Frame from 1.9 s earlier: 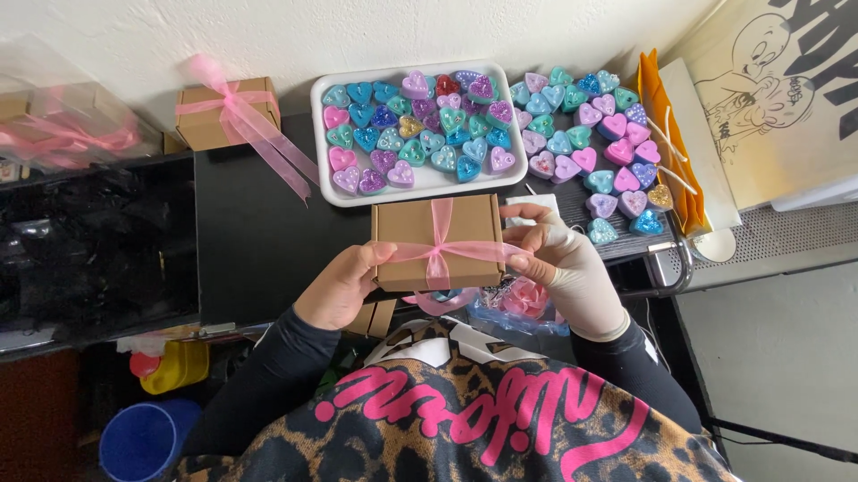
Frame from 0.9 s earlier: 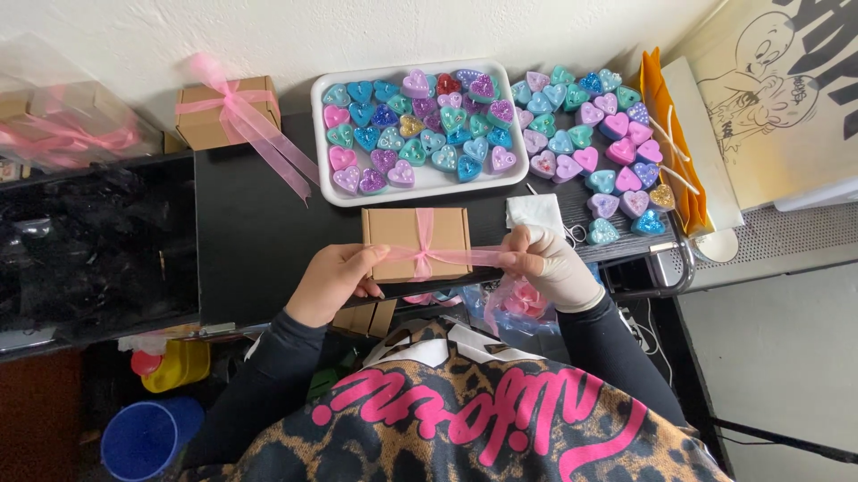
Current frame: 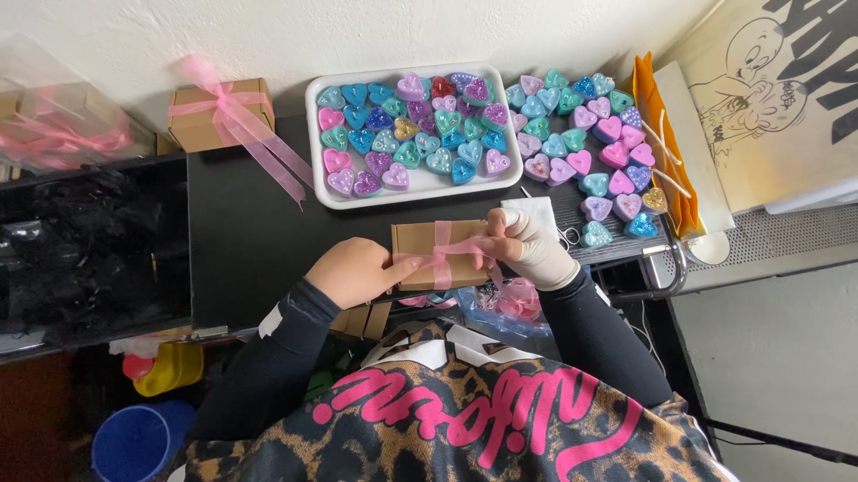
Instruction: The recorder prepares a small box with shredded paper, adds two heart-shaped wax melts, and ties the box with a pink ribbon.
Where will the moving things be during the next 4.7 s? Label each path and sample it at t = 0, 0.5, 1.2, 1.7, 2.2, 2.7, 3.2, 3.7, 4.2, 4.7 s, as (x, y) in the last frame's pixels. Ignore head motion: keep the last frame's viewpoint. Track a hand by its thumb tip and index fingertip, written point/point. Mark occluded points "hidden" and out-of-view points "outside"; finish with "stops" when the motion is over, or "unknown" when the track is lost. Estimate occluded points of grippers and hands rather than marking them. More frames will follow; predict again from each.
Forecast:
sheer pink ribbon: (442, 252) (462, 256) (459, 262) (432, 263) (423, 247) (432, 253) (438, 247) (439, 253) (439, 251) (438, 246)
left hand: (418, 262)/(379, 281) (454, 281)/(459, 252) (462, 293)/(487, 285) (421, 262)/(411, 263) (289, 192)/(285, 210) (409, 257)/(390, 225) (411, 231)/(403, 229) (424, 241)/(429, 206) (457, 276)/(443, 198) (429, 247)/(439, 219)
right hand: (483, 242)/(503, 246) (480, 256)/(501, 255) (479, 266)/(495, 263) (472, 268)/(499, 266) (470, 270)/(492, 268) (470, 265)/(491, 267) (479, 270)/(501, 271) (495, 256)/(512, 257) (494, 248)/(505, 258) (458, 259)/(478, 267)

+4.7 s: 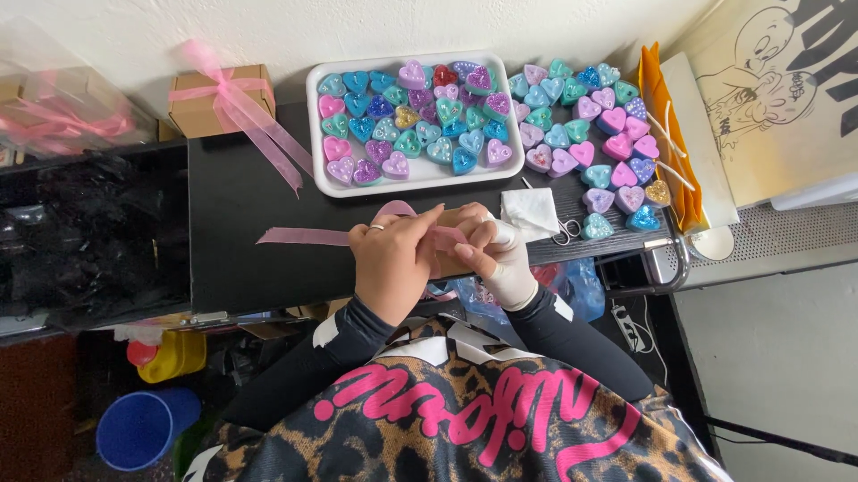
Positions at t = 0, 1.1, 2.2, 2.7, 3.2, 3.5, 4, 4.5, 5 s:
small brown cardboard box: (445, 244) (445, 244) (445, 244) (445, 244) (445, 244) (445, 244) (445, 244) (453, 265) (456, 252)
sheer pink ribbon: (440, 237) (434, 239) (431, 236) (427, 235) (431, 240) (433, 241) (438, 256) (444, 257) (451, 249)
left hand: (430, 238)/(441, 209) (428, 243)/(436, 208) (428, 240)/(427, 195) (424, 240)/(422, 194) (426, 237)/(423, 197) (426, 239)/(427, 198) (425, 246)/(437, 209) (455, 236)/(510, 229) (467, 249)/(478, 202)
right hand: (460, 250)/(480, 260) (452, 267)/(466, 252) (437, 268)/(446, 249) (433, 273)/(441, 261) (504, 338)/(504, 300) (445, 313)/(454, 281) (590, 377)/(595, 367) (472, 268)/(484, 240) (473, 250)/(474, 244)

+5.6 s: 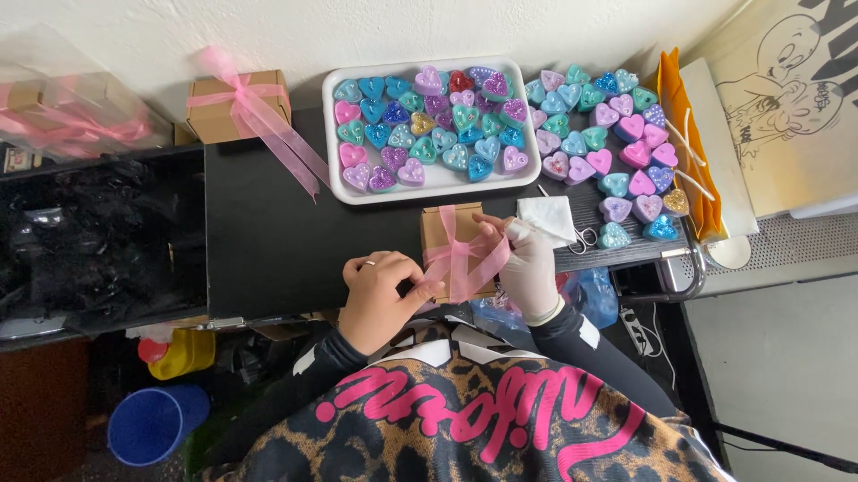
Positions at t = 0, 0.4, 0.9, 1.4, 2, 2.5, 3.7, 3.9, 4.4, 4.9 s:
small brown cardboard box: (459, 252) (466, 251) (466, 249) (459, 251) (454, 247) (457, 249) (465, 265) (462, 270) (458, 248) (464, 249)
sheer pink ribbon: (457, 250) (462, 252) (462, 250) (453, 253) (447, 248) (454, 252) (479, 243) (447, 243) (454, 242) (459, 248)
left hand: (440, 286)/(418, 287) (424, 299)/(401, 304) (416, 271)/(396, 283) (441, 308)/(426, 324) (421, 288)/(408, 298) (438, 256)/(438, 250) (466, 269)/(461, 186) (462, 258)/(456, 183) (450, 240)/(451, 195) (458, 252)/(466, 211)
right hand: (484, 230)/(476, 225) (486, 222)/(490, 221) (501, 241)/(511, 232) (482, 269)/(472, 258) (465, 265)/(468, 254) (474, 264)/(474, 257) (486, 210)/(484, 216) (454, 227)/(457, 216) (468, 299)/(456, 282) (472, 264)/(477, 258)

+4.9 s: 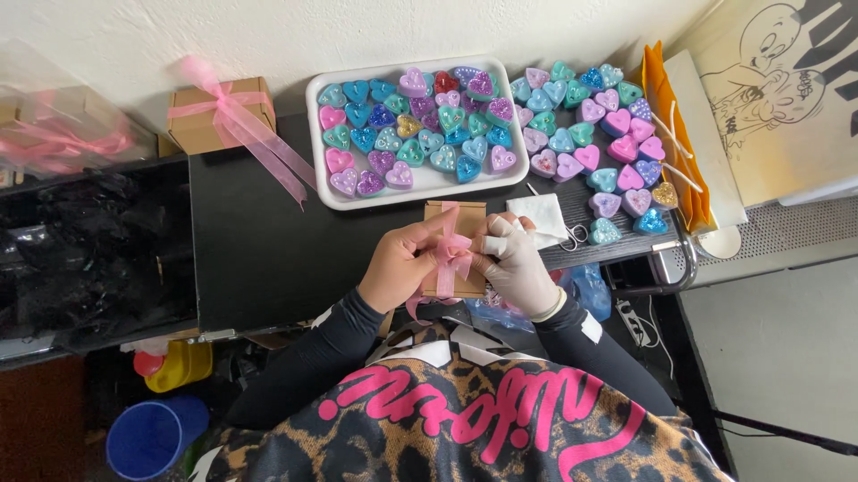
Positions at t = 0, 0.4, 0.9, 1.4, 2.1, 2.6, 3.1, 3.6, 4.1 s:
small brown cardboard box: (454, 249) (452, 249) (455, 245) (449, 253) (444, 267) (456, 248) (460, 255) (462, 251) (450, 259)
sheer pink ribbon: (450, 248) (452, 249) (457, 246) (447, 251) (440, 270) (456, 249) (463, 258) (463, 255) (445, 253)
left hand: (449, 251)/(456, 210) (448, 248)/(458, 208) (452, 254)/(454, 210) (425, 264)/(431, 226) (422, 287)/(427, 280) (429, 270)/(438, 244) (435, 299)/(441, 259) (440, 282)/(432, 252) (429, 312)/(440, 244)
right hand: (464, 264)/(468, 257) (476, 262)/(469, 254) (469, 246)/(478, 243) (489, 237)/(501, 237) (479, 228)/(490, 225) (496, 207)/(506, 212) (493, 206)/(502, 209) (488, 217)/(501, 181) (452, 306)/(471, 222)

